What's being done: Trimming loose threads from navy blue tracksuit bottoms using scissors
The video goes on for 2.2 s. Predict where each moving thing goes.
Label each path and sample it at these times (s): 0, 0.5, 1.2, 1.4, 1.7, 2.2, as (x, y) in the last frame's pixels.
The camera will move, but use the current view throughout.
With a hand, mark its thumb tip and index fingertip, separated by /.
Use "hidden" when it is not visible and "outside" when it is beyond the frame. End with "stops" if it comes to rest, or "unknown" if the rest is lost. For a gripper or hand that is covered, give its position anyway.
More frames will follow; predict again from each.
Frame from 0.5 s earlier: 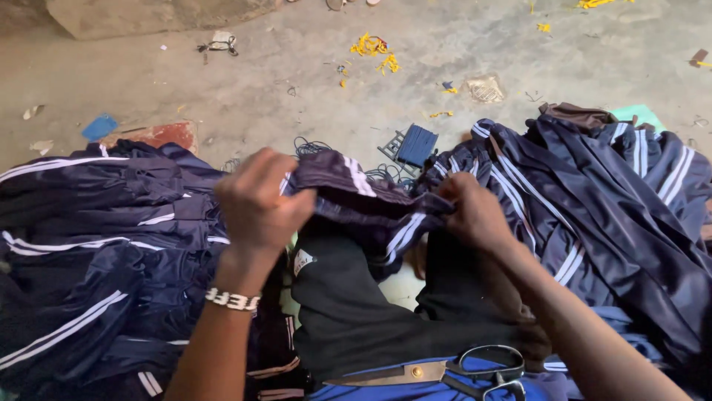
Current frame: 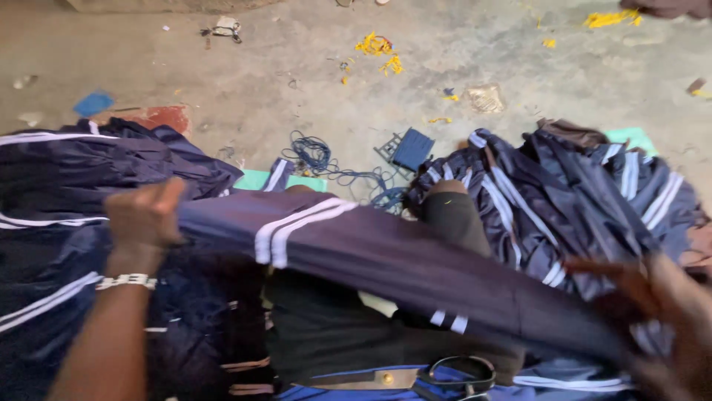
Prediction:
navy tracksuit bottoms with white stripes and drawstring: (373, 251) (446, 268) (420, 228) (406, 232) (391, 237) (366, 247)
large metal scissors with black handles: (409, 379) (409, 379) (409, 379) (396, 370) (390, 357) (385, 330)
left hand: (176, 208)/(175, 201) (334, 208)/(348, 217) (361, 227)/(371, 235) (336, 249)/(334, 269) (300, 270)/(309, 282) (240, 324)/(249, 335)
right hand: (598, 302)/(574, 272) (603, 191)/(651, 198) (456, 383)/(440, 338) (461, 395)/(447, 369) (455, 377)/(429, 328) (428, 385)/(422, 340)

